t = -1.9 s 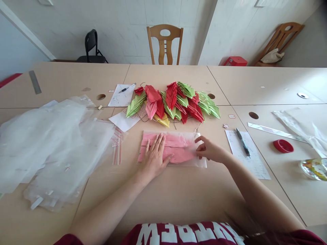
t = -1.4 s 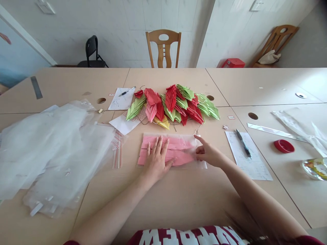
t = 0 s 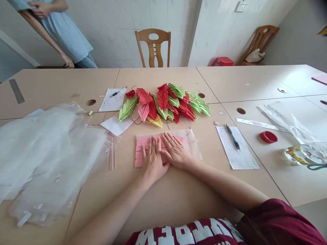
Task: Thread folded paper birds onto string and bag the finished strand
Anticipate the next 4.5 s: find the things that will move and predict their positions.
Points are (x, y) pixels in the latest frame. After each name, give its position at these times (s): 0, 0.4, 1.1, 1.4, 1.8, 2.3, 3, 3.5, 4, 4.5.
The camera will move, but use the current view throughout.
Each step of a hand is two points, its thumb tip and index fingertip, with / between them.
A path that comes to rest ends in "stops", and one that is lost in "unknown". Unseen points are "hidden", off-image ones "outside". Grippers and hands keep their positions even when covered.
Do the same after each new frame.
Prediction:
left hand: (167, 158)/(159, 139) (159, 154)/(149, 138) (163, 159)/(160, 140) (172, 151)/(171, 136) (164, 151)/(164, 137) (162, 151)/(163, 136) (177, 154)/(177, 136) (179, 153)/(179, 136) (178, 154)/(182, 138) (180, 155)/(184, 140)
right hand: (161, 152)/(162, 137) (164, 153)/(166, 135) (166, 154)/(168, 136) (169, 152)/(169, 136) (167, 153)/(168, 135) (160, 164)/(162, 142) (165, 161)/(163, 142) (194, 142)/(192, 136) (195, 141)/(197, 150) (190, 147)/(187, 148)

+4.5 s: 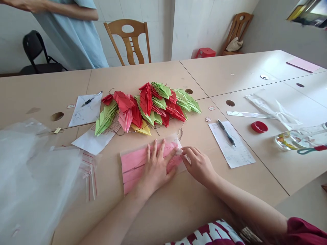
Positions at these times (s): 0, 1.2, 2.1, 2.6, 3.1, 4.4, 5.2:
left hand: (175, 165)/(178, 147) (176, 165)/(178, 147) (184, 165)/(176, 139) (184, 165)/(175, 139) (184, 164)/(175, 139) (162, 171)/(151, 146) unknown
right hand: (185, 155)/(182, 156) (184, 161)/(177, 142) (183, 172)/(177, 140) (182, 167)/(173, 149) (182, 162)/(176, 142) (157, 175)/(152, 145) (156, 175)/(151, 145)

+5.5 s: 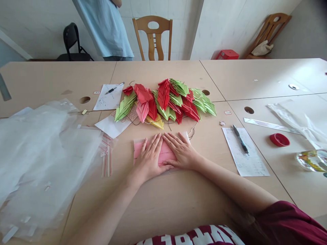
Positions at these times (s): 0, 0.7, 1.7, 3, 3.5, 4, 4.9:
empty translucent plastic bag: hidden hidden hidden hidden hidden (68, 172) (75, 170)
right hand: (164, 165)/(163, 137) (162, 160)/(163, 133) (176, 142)/(174, 128) (188, 151)/(183, 146) (188, 151)/(183, 150) stops

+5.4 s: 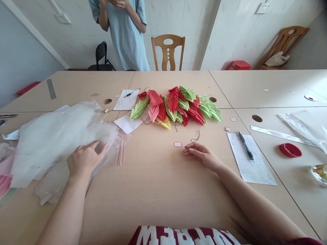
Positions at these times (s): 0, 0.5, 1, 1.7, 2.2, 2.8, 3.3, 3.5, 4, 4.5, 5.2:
empty translucent plastic bag: (95, 155) (97, 153) (119, 150) (153, 143) (152, 143) (156, 151) stops
small red-edged sticker: hidden hidden hidden (160, 157) (170, 145) (170, 147) stops
left hand: (107, 146)/(98, 142) (90, 146)/(88, 150) unknown
right hand: (191, 149)/(186, 148) (191, 149)/(186, 148) (191, 148)/(186, 148) (178, 161)/(178, 151) (196, 158)/(188, 159) (183, 151)/(178, 151) (171, 145)/(169, 146) (172, 145)/(170, 146) (172, 144)/(170, 146) (172, 143)/(171, 146) (169, 146)/(170, 146)

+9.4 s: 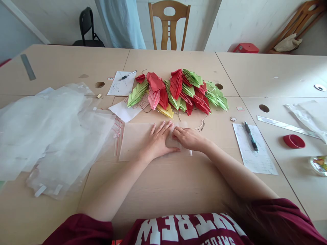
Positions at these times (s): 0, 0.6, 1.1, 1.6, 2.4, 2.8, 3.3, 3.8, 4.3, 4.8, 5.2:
empty translucent plastic bag: (155, 142) (155, 141) (156, 141) (155, 141) (155, 142) (155, 141) (155, 141) (155, 141) (155, 141) (155, 140) (159, 133)
small red-edged sticker: (170, 138) (170, 138) (171, 137) (171, 137) (172, 134) (187, 115) (235, 116) hidden hidden hidden hidden
right hand: (174, 138)/(174, 137) (174, 137)/(174, 135) (172, 138)/(173, 138) (173, 135)/(174, 136) (173, 132)/(174, 133) (190, 114)/(191, 116) (241, 114)/(238, 116) (234, 118)/(232, 119) (221, 124)/(217, 118) (189, 136)/(180, 133) (190, 134)/(187, 135)

